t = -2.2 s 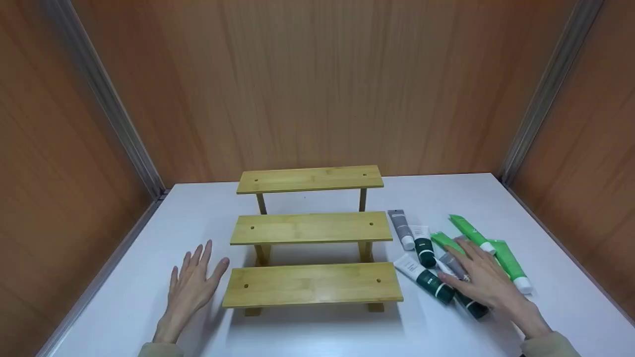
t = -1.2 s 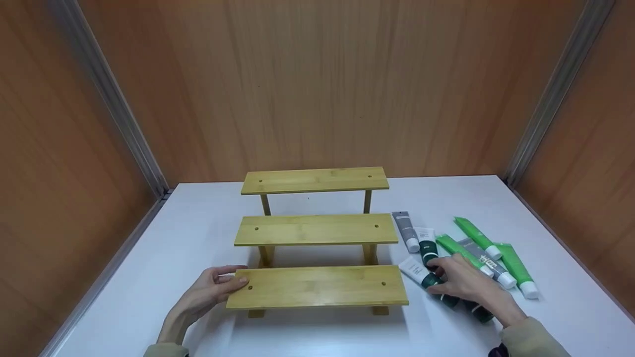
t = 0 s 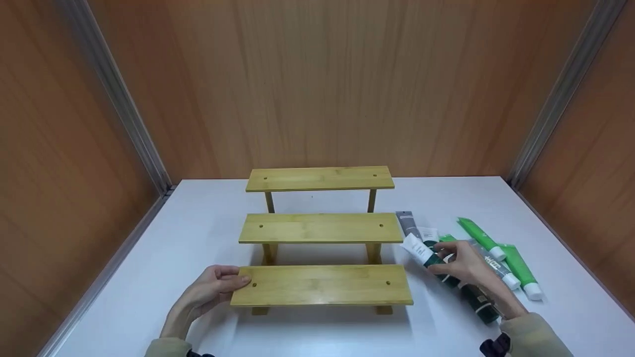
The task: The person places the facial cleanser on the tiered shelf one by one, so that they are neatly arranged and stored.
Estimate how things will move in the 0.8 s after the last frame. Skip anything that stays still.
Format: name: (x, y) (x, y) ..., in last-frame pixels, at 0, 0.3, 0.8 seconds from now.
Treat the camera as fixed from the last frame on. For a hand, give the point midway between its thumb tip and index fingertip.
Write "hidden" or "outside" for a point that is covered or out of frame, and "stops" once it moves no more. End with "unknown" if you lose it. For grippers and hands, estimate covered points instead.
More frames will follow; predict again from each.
white and dark green cleanser tube: (433, 261) (429, 248) (424, 219)
right hand: (425, 259) (426, 249) (418, 224)

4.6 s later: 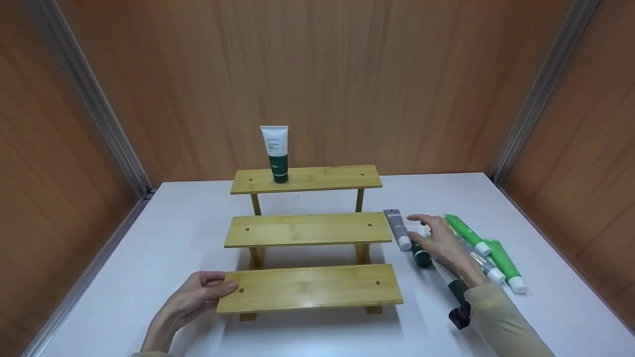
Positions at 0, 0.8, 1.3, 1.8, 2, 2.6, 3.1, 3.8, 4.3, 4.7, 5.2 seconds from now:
gray cleanser tube with white cap: (398, 229) (398, 227) (398, 230) (396, 230) (395, 230) (396, 231) (394, 228) (396, 207) (402, 188) (400, 174) (378, 155)
right hand: (403, 224) (396, 241) (395, 240) (394, 238) (394, 237) (395, 235) (397, 234) (400, 221) (402, 202) (398, 187) (377, 170)

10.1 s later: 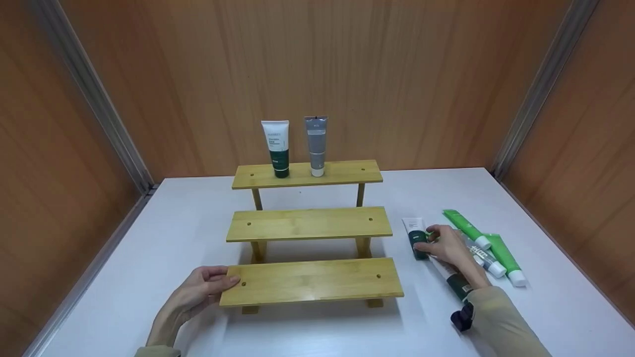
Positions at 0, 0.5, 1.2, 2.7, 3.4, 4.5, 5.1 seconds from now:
white and dark green cleanser tube: (417, 237) (414, 235) (412, 235) (413, 210) (414, 193) (382, 154) (367, 144)
right hand: (417, 238) (416, 241) (416, 241) (409, 224) (407, 206) (373, 167) (360, 157)

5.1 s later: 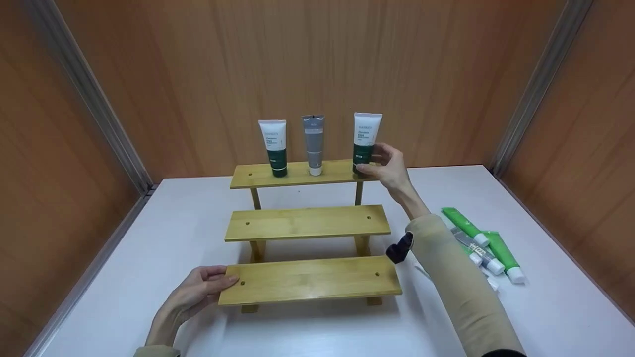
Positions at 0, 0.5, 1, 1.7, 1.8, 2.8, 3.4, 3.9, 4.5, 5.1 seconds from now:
white and dark green cleanser tube: (364, 143) (355, 145) stops
white and dark green cleanser tube: (442, 279) (442, 279) (442, 279) (442, 279) (442, 279) (446, 282) (446, 283) (445, 280) (442, 268) (436, 251)
right hand: (357, 156) (349, 156) (347, 156) (360, 158) (373, 171) (449, 286) (449, 289) (449, 287) (448, 277) (441, 261)

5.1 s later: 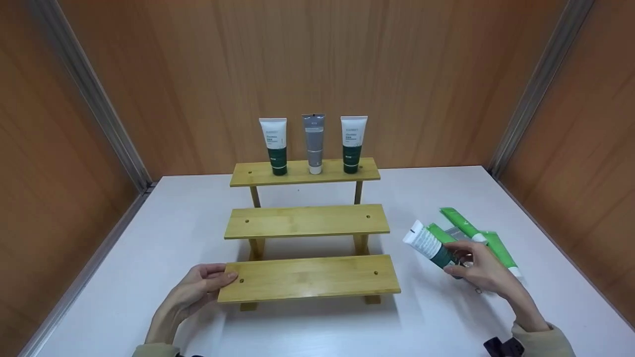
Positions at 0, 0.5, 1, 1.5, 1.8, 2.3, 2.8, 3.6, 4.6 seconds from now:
white and dark green cleanser tube: (435, 250) (419, 233) (395, 222) (361, 207) (347, 199) (323, 195) (299, 191) (274, 193) (269, 195)
right hand: (439, 260) (420, 243) (391, 232) (357, 217) (342, 209) (317, 204) (293, 200) (269, 201) (265, 202)

